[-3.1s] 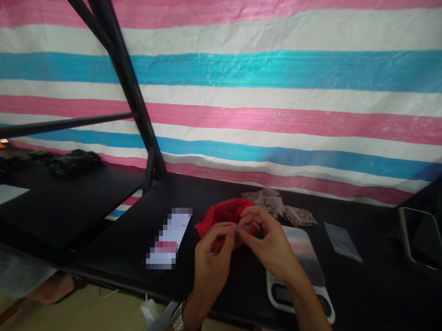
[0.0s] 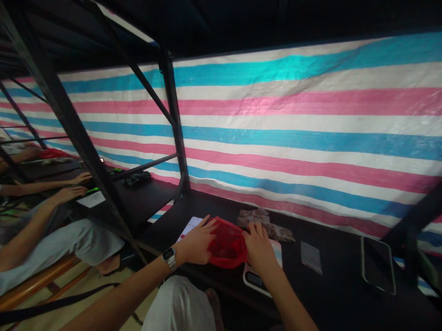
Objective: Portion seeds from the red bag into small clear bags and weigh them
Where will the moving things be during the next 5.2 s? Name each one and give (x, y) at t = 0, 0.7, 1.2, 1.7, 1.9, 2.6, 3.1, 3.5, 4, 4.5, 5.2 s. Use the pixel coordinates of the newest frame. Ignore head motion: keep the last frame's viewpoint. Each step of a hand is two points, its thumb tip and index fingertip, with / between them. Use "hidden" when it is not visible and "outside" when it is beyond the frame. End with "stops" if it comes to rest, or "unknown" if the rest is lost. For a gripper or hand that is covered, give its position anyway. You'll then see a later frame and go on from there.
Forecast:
small clear zip bag: (275, 231) (275, 231) (275, 231) (276, 231) (280, 234) (253, 228) (239, 218) (234, 221) (229, 220) (230, 222) (222, 219)
left hand: (210, 254)/(218, 243) (207, 254)/(214, 246) (208, 249)/(218, 245) (207, 231)/(216, 227) (208, 227)/(215, 224) (235, 234)/(242, 236) (241, 220)/(236, 227) (236, 221)/(232, 228) (232, 221)/(228, 230) (230, 224)/(228, 231) (219, 214)/(217, 222)
right hand: (247, 240)/(239, 237) (240, 243)/(236, 249) (260, 239)/(251, 237) (273, 229)/(276, 225) (277, 229)/(280, 225) (252, 231)/(262, 223) (230, 225)/(239, 220) (228, 225)/(236, 222) (228, 220)/(234, 221) (226, 222)/(230, 218) (227, 224)/(228, 229)

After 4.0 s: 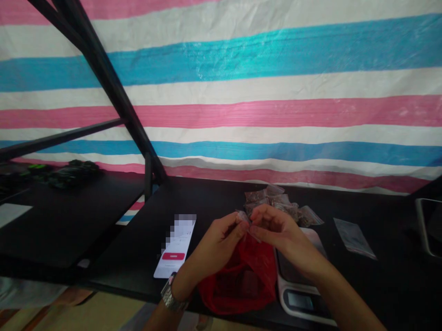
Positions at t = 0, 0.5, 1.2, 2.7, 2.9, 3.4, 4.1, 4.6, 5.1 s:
red plastic bag of seeds: (238, 278) (238, 278) (238, 278) (229, 264) (228, 264) (234, 260) stops
small clear zip bag: (244, 222) (244, 219) (230, 222) (236, 237) (231, 241) (225, 237) (223, 229) (235, 232) (249, 234)
small clear plastic cup: (249, 283) (249, 283) (249, 283) (249, 283) (249, 283) (249, 283) (238, 241) (341, 239) (339, 246)
left hand: (248, 221)/(243, 236) (244, 223)/(242, 236) (223, 215)/(222, 232) (209, 231)/(216, 207) (212, 231)/(220, 208) (223, 227)/(225, 224) (219, 219)/(218, 221) (222, 222)/(224, 224) (238, 220)/(238, 228)
right hand: (247, 228)/(253, 222) (241, 228)/(243, 217) (242, 231)/(245, 238) (242, 235)/(236, 226) (235, 234)/(233, 232) (234, 226)/(230, 225) (243, 236)/(240, 225) (344, 232)/(343, 240) (311, 214)/(303, 211)

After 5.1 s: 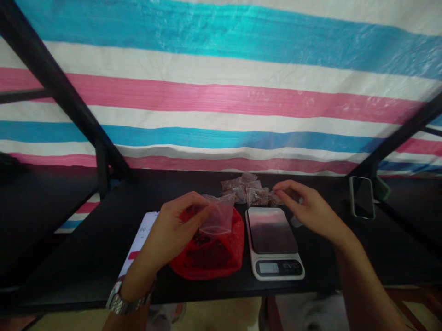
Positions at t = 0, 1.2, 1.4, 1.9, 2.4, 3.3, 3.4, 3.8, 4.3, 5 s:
red plastic bag of seeds: (209, 246) (209, 246) (209, 246) (209, 246) (209, 246) (209, 246) (209, 246) (209, 246) (211, 239) (215, 230)
small clear zip bag: (218, 214) (311, 206) (303, 212) stops
small clear zip bag: (276, 199) (276, 199) (276, 199) (278, 194) (237, 200) (220, 207) (220, 207) (197, 213) (210, 220) (211, 214)
left hand: (212, 207)/(211, 214) (189, 190)/(187, 190) (191, 193)/(188, 193) (196, 191)/(195, 192) (240, 202)/(240, 207) (216, 209)/(213, 221) (213, 210)/(209, 222) (197, 205)/(196, 220) unknown
right hand: (278, 195)/(272, 193) (306, 196)/(303, 193) (280, 190)/(278, 188) (281, 188)/(277, 186) (232, 200)/(229, 188) (228, 203)/(233, 191) (229, 200)/(233, 191) (213, 207)/(212, 201) (223, 220)/(216, 211) (228, 209)/(220, 209)

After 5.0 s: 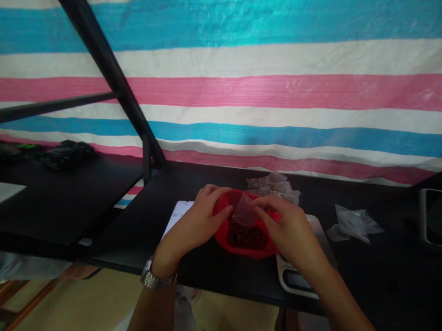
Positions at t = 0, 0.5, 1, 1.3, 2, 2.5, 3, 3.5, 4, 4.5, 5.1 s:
red plastic bag of seeds: (246, 227) (253, 228) (253, 228) (253, 228) (253, 228) (253, 228) (253, 228) (253, 228) (253, 228) (244, 225) (257, 227)
small clear zip bag: (245, 211) (251, 211) (321, 214) (359, 215) stops
small clear zip bag: (289, 197) (289, 197) (289, 197) (289, 197) (284, 194) (270, 210) (251, 200) (253, 203) (250, 195) (251, 205) (252, 209)
left hand: (230, 205)/(237, 191) (238, 198)/(241, 204) (231, 189)/(231, 192) (227, 187)/(228, 191) (244, 193)/(249, 195) (261, 202)/(261, 215) (257, 201)/(253, 209) (250, 201)/(249, 211) (240, 192)/(237, 202) (218, 211)/(223, 203) (244, 211)/(249, 212)
right hand: (257, 207)/(249, 206) (258, 201)/(259, 205) unknown

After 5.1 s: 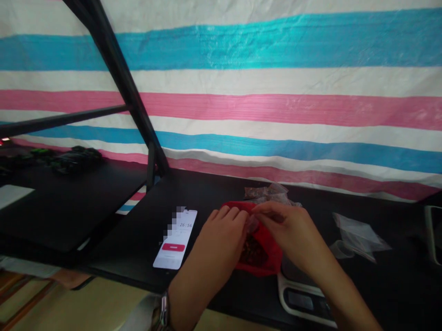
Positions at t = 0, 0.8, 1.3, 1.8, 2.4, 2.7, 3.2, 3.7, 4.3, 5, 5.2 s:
small clear zip bag: (252, 222) (252, 218) (353, 232) stops
small clear zip bag: (294, 208) (294, 208) (294, 208) (296, 206) (304, 198) (271, 209) (261, 213) (250, 211) (247, 217) (249, 224) (245, 223)
left hand: (244, 223)/(249, 224) (239, 216)/(247, 215) (218, 209)/(220, 207) (224, 212)/(228, 210) (254, 210)/(258, 213) (263, 209)/(254, 214) (257, 209)/(254, 220) (241, 211)/(237, 220) (222, 210)/(220, 198) (246, 222)/(244, 212) (240, 218)/(241, 217)
right hand: (259, 212)/(247, 213) (263, 204)/(256, 201) (358, 221)/(364, 211) (295, 199)/(294, 201) (279, 203)/(279, 196) (247, 220)/(257, 207) (254, 220)/(259, 209) (256, 199)/(256, 198) (256, 215)/(252, 208) (257, 217)/(248, 214) (254, 217)/(248, 209)

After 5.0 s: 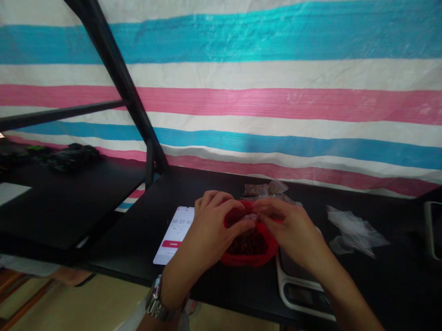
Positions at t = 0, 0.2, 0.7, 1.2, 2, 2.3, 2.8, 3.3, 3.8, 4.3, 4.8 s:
small clear zip bag: (249, 220) (246, 219) (241, 213) (245, 214) (331, 187) (357, 228) stops
small clear zip bag: (294, 204) (294, 204) (294, 204) (294, 204) (294, 204) (294, 204) (294, 204) (296, 203) (286, 206) stops
left hand: (246, 218)/(245, 209) (240, 214)/(241, 213) (235, 209)/(240, 210) (235, 207)/(244, 209) (230, 203)/(234, 203) (232, 203)/(236, 205) (233, 204)/(237, 206) (233, 203)/(238, 204) (271, 222)/(269, 210) (262, 218)/(270, 211) (260, 215)/(270, 211)
right hand: (258, 214)/(248, 210) (255, 213)/(248, 206) (269, 230)/(257, 226) (261, 212)/(255, 210) (352, 190)/(350, 190) (362, 213)/(360, 210) (296, 203)/(297, 204) (292, 200)/(290, 194) (265, 203)/(266, 195) (259, 215)/(260, 190) (256, 213)/(263, 200)

